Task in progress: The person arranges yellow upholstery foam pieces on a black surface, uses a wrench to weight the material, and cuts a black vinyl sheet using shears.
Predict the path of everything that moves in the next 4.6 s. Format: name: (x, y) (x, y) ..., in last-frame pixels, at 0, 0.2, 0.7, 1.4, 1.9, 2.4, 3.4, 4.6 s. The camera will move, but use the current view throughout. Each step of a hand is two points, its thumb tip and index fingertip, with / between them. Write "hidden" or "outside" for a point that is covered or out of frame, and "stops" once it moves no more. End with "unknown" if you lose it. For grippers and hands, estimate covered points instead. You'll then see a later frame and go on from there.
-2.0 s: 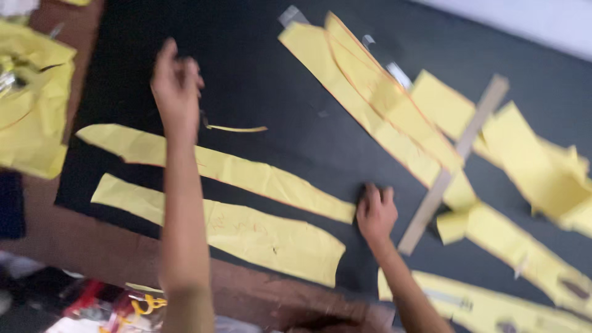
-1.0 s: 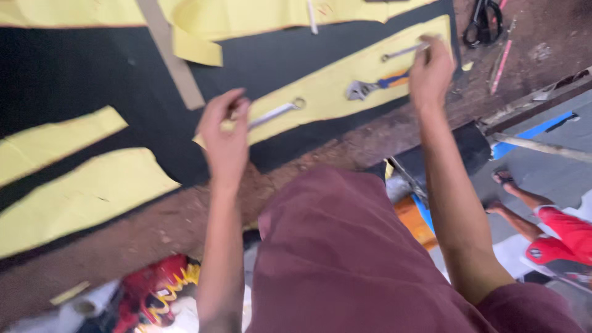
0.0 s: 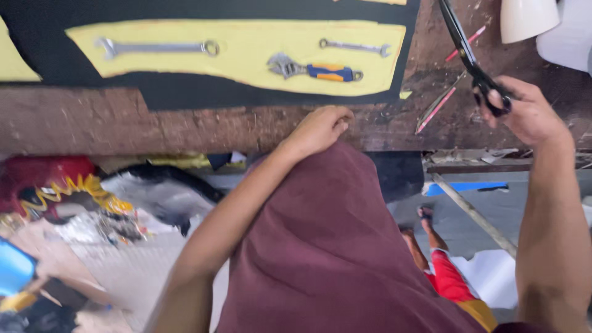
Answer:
black-handled shears: (471, 63) (486, 119) (505, 128) (498, 123) (476, 104) (469, 93) (422, 93) (310, 72)
black vinyl offcut strip with white backing: hidden hidden hidden hidden hidden hidden (376, 100) (330, 86)
left hand: (345, 122)/(349, 113) (371, 135)/(373, 128) (404, 132)/(404, 124) (457, 142)/(455, 140) (403, 114)/(405, 115) (401, 107)/(404, 110) (396, 108)/(396, 112) (370, 119)/(367, 117)
right hand: (492, 98)/(484, 100) (527, 135)/(511, 132) (545, 146)/(527, 135) (543, 137)/(521, 125) (527, 111)/(503, 99) (520, 103)/(498, 90) (469, 98)/(446, 89) (343, 85)/(335, 81)

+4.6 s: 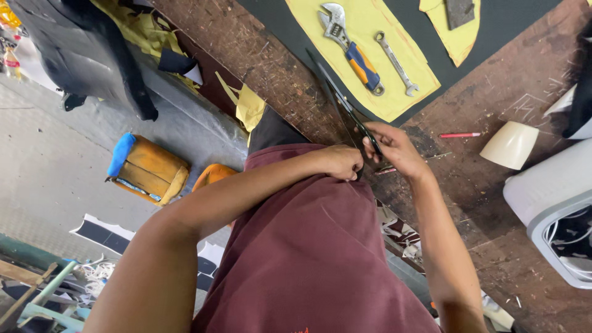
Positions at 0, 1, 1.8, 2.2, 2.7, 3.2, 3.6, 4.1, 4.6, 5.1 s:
black-handled shears: (346, 105) (337, 84) (316, 59) (309, 42) (305, 14) outside outside outside (344, 54) (514, 165)
black vinyl offcut strip with white backing: (344, 125) (300, 52) (286, 41) (276, 30) (266, 13) (258, 5) outside (248, 6) (233, 8) outside
left hand: (354, 179)/(352, 175) (289, 35)/(279, 35) (283, 45)/(272, 41) (279, 55)/(267, 50) (279, 63)/(273, 57) (284, 76)/(280, 68) (280, 84)/(281, 75) (278, 93)/(281, 84) (163, 18)/(170, 12) (425, 99)/(447, 90)
right hand: (365, 142)/(359, 131) (358, 117)/(353, 102) (328, 91)/(323, 84) (323, 73)/(317, 69) (328, 45)/(323, 38) (319, 20)/(310, 12) outside outside (372, 81)/(362, 67) (524, 206)/(515, 200)

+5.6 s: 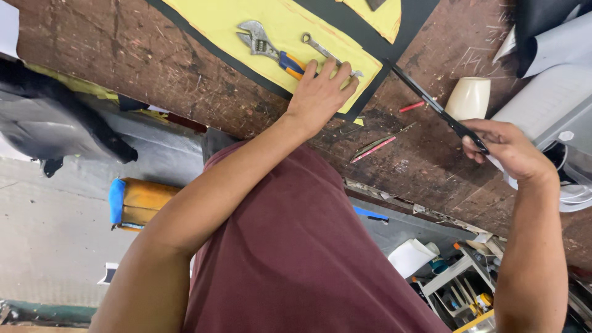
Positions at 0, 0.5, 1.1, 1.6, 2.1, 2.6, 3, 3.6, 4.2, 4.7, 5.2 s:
black-handled shears: (442, 113) (444, 99) (438, 68) (430, 36) (417, 20) (389, 2) outside outside outside outside outside
left hand: (334, 96)/(352, 76) (337, 91)/(355, 72) (336, 79)/(353, 57) (339, 67)/(339, 59) (336, 61)/(338, 51) (335, 58)/(334, 50) (330, 58)/(331, 49) (326, 48)/(327, 39) outside outside outside
right hand: (464, 141)/(455, 132) (469, 132)/(457, 118) (471, 99)/(455, 85) (470, 63)/(452, 49) (459, 45)/(441, 29) (441, 26)/(414, 10) (404, 14)/(382, 1) outside outside outside outside

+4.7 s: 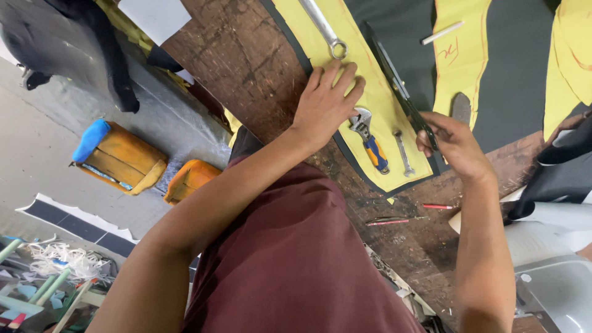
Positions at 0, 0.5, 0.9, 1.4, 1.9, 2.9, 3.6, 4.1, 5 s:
black-handled shears: (405, 96) (409, 90) (404, 89) (394, 68) (386, 50) (358, 27) (276, 90) (263, 78) (280, 46)
black vinyl offcut strip with white backing: (155, 17) (155, 17) (155, 17) (155, 17) (155, 17) (155, 17) (225, 11) (234, 15) (233, 21)
left hand: (355, 115)/(358, 80) (305, 22)/outside (305, 32)/outside (308, 47)/outside (310, 50)/outside (307, 50)/outside (195, 2)/outside (188, 10)/(187, 7) (183, 9)/(183, 6)
right hand: (422, 137)/(412, 117) (424, 121)/(414, 102) (413, 105)/(404, 87) (397, 72)/(388, 54) (388, 52)/(376, 32) (373, 33)/(366, 18) (239, 123)/(232, 116) (197, 105)/(196, 97) (199, 59)/(199, 65)

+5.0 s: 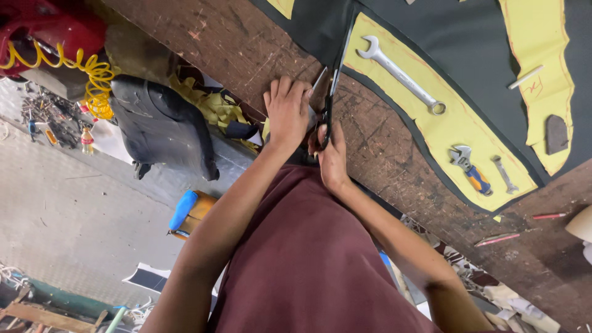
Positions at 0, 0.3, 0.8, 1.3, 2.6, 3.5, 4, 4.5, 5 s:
black-handled shears: (333, 88) (332, 87) (363, 92) (477, 64) (441, 50) stops
adjustable wrench with blue and orange handle: (470, 170) (470, 170) (470, 170) (470, 170) (535, 157) (526, 124) (522, 109) stops
pink patterned pencil: (498, 240) (498, 240) (498, 240) (498, 240) (498, 240) (481, 264) (520, 262) (494, 193) (367, 94)
long yellow pattern piece: (442, 120) (442, 120) (442, 120) (442, 120) (442, 120) (444, 168) (449, 183) (414, 168) (398, 135)
black vinyl offcut strip with white backing: (316, 85) (313, 89) (280, 93) (216, 63) stops
long black vinyl panel: (418, 143) (418, 143) (418, 143) (418, 143) (418, 143) (440, 197) (436, 205) (436, 205) (375, 85)
left hand: (308, 94)/(308, 91) (307, 92)/(306, 90) (269, 73)/(269, 71) (364, 81)/(373, 66) (489, 105)/(502, 95) (426, 131)/(440, 116) (439, 176)/(448, 157) (401, 183)/(405, 157) (326, 72)/(314, 32)
right hand: (325, 125)/(319, 128) (323, 125)/(318, 123) (352, 139)/(349, 129) (496, 120)/(512, 102) (546, 184)/(564, 181) (469, 258)/(476, 265) (510, 258)/(514, 258) (479, 183)/(478, 176) (363, 90)/(360, 77)

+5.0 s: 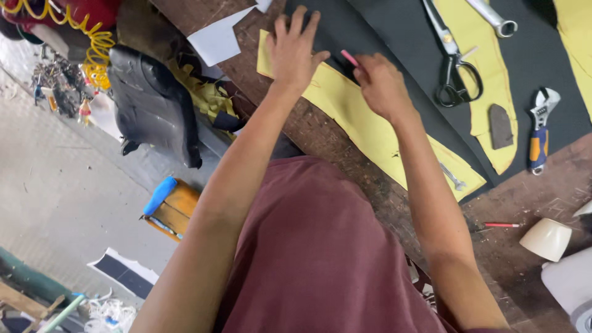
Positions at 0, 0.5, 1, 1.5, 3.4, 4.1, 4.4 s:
pink patterned pencil: (352, 60) (571, 186) (544, 216) stops
long black vinyl panel: (370, 69) (429, 69) stops
left hand: (325, 57)/(315, 12) (363, 50)/(360, 9) outside outside (472, 1)/outside (502, 87)/(521, 61) (461, 145)/(478, 122)
right hand: (356, 70)/(355, 58) (561, 194)/(572, 191) (486, 106)/(499, 102) (429, 115)/(431, 108) unknown

